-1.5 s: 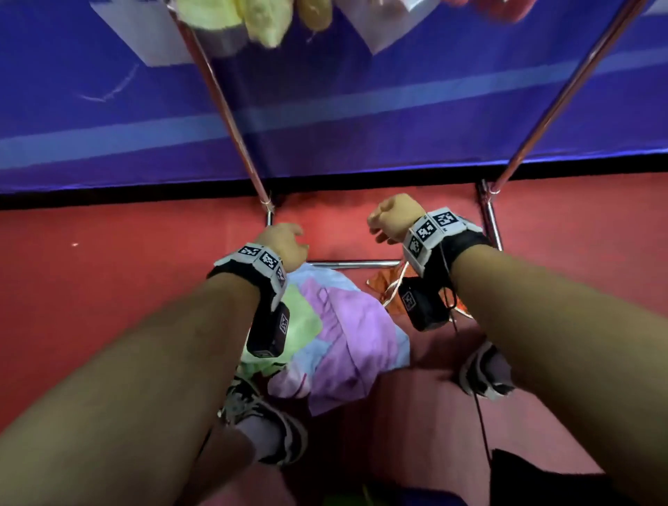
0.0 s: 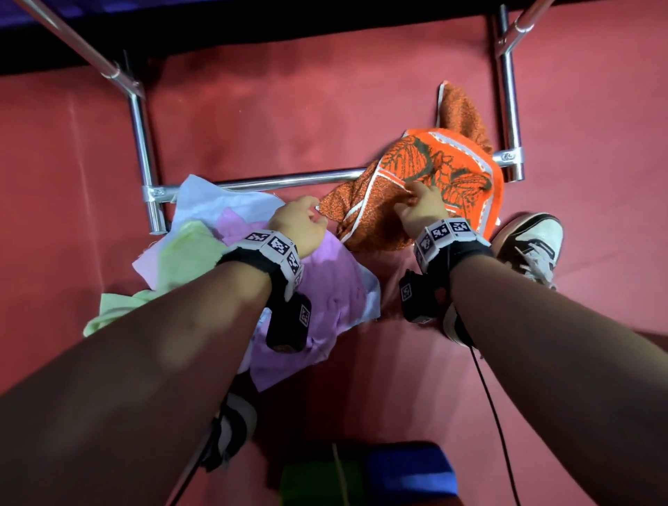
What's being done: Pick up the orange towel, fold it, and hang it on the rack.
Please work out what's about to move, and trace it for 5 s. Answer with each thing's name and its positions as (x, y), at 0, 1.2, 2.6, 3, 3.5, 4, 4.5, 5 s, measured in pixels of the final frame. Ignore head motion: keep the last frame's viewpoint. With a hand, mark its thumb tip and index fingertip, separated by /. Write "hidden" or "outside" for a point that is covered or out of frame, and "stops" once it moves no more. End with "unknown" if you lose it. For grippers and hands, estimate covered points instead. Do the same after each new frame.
orange patterned towel: (417, 183) (414, 186) hidden (183, 496) (146, 313) (151, 325) (172, 300) (171, 271)
left hand: (321, 215)/(317, 198) (357, 208)/(340, 187) unknown
right hand: (399, 206)/(405, 188) (444, 186)/(450, 172) unknown

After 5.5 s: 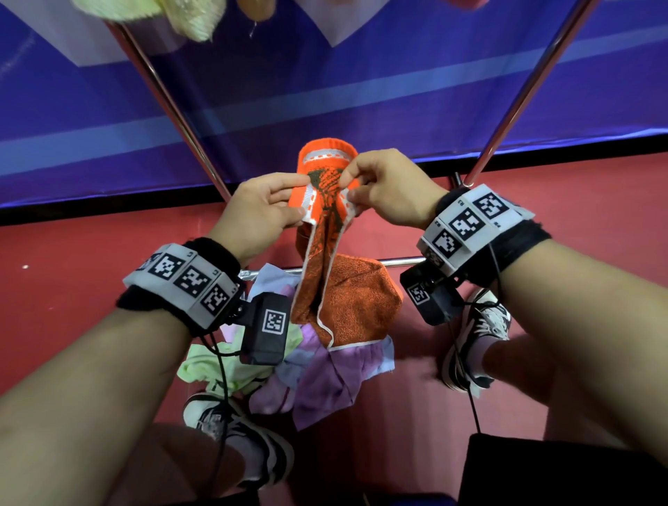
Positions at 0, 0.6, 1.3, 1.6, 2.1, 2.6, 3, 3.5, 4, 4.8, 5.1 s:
orange patterned towel: (332, 269) (331, 272) (331, 278) (330, 278) (326, 276) (323, 271) (326, 269) (330, 272) (373, 253) (413, 484) (384, 419)
left hand: (301, 214)/(311, 181) (312, 204)/(316, 187) (319, 207)/(322, 187) (301, 199)/(313, 188) (275, 194)/(293, 187) (259, 183)/(276, 171) (239, 183)/(261, 169) (244, 186)/(268, 173) (183, 68)/(224, 18) unknown
right hand: (352, 195)/(341, 191) (328, 197)/(324, 195) (317, 199)/(329, 197) (330, 208)/(325, 195) (344, 214)/(338, 203) (355, 215)/(343, 195) (359, 199)/(356, 198) (372, 203)/(372, 204) (488, 40)/(470, 57) unknown

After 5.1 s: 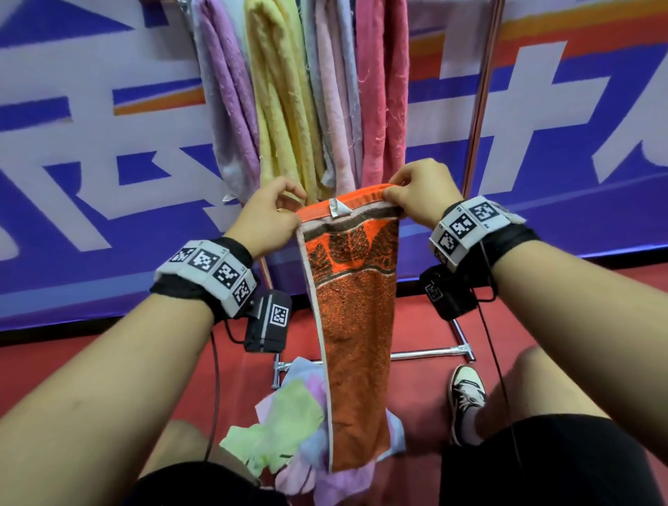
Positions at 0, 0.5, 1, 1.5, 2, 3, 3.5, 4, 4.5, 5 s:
orange patterned towel: (355, 318) (362, 313) (359, 320) (364, 327) (365, 327) (343, 322) (341, 320) (342, 322) (343, 320) (357, 319)
left hand: (294, 221)/(306, 200) (323, 240)/(358, 215) (318, 242)/(332, 225) (346, 252)/(349, 225) (352, 255)/(351, 251) (335, 269)/(334, 263) (334, 271)/(330, 265) (327, 275)/(330, 261) (321, 273)/(327, 258) (336, 263)/(340, 251)
right hand: (386, 191)/(385, 192) (377, 198)/(377, 199) (361, 218)/(366, 218) (356, 248)/(352, 244) (359, 258)/(354, 254) (340, 269)/(341, 268) (345, 274)/(329, 272) (349, 272)/(354, 247) (347, 277)/(346, 271) (358, 266)/(364, 262)

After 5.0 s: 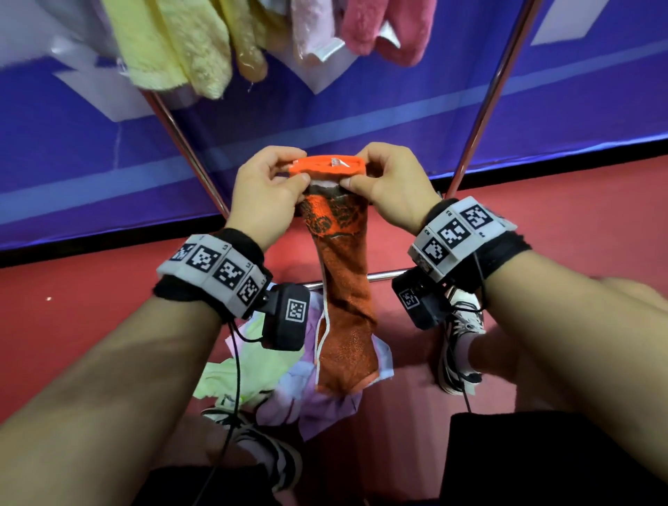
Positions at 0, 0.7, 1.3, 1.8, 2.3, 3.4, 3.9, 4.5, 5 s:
orange patterned towel: (342, 273) (345, 207) hidden hidden hidden hidden hidden hidden outside

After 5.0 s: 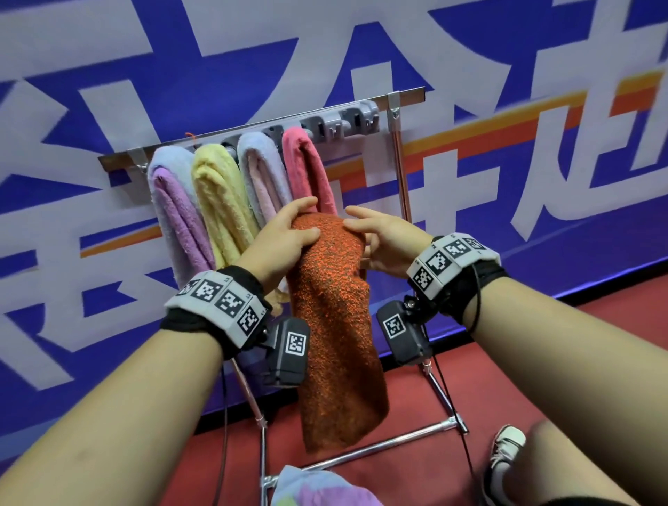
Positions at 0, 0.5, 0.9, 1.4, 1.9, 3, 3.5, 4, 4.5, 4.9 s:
orange patterned towel: (332, 297) (324, 292) (334, 290) (305, 292) (294, 297) (306, 222) (312, 200) (308, 171) (304, 140) (305, 142)
left hand: (318, 236)/(322, 200) (314, 228)/(310, 199) (325, 272)/(297, 210) (287, 244)/(286, 193) (270, 255)/(260, 216) (295, 215)/(290, 220) (302, 191)/(304, 186) (290, 167)/(294, 155) (296, 130)/(297, 147) (291, 110)/(271, 118)
right hand: (341, 225)/(340, 211) (341, 234)/(322, 208) (343, 218)/(326, 186) (323, 219)/(322, 200) (319, 215)/(311, 213) (322, 204)/(309, 204) (348, 191)/(332, 181) (335, 159)/(339, 138) (308, 109)/(293, 121) (301, 93)/(290, 112)

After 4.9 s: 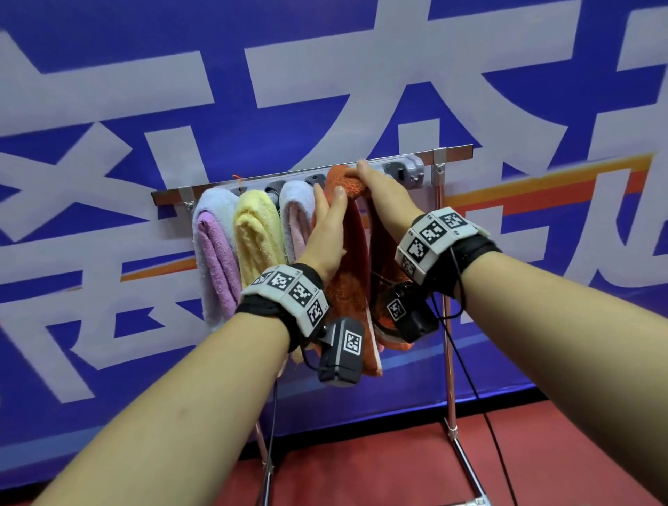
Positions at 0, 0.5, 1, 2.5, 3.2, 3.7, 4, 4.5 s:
orange patterned towel: (350, 203) (340, 184) (346, 193) (335, 233) (342, 236) (335, 247) (334, 245) (362, 234)
left hand: (340, 176)/(317, 176) (337, 168)/(323, 169) (346, 178)/(335, 182) (350, 248)/(318, 232) (360, 264)/(333, 244) (337, 300)/(323, 259) (339, 301)/(327, 261) (384, 293)/(374, 256)
right hand: (351, 159)/(337, 173) (347, 159)/(329, 176) (351, 169)/(344, 178) (360, 214)/(354, 221) (368, 224)/(365, 227) (359, 249)/(375, 244) (365, 248)/(367, 244) (405, 229)/(399, 232)

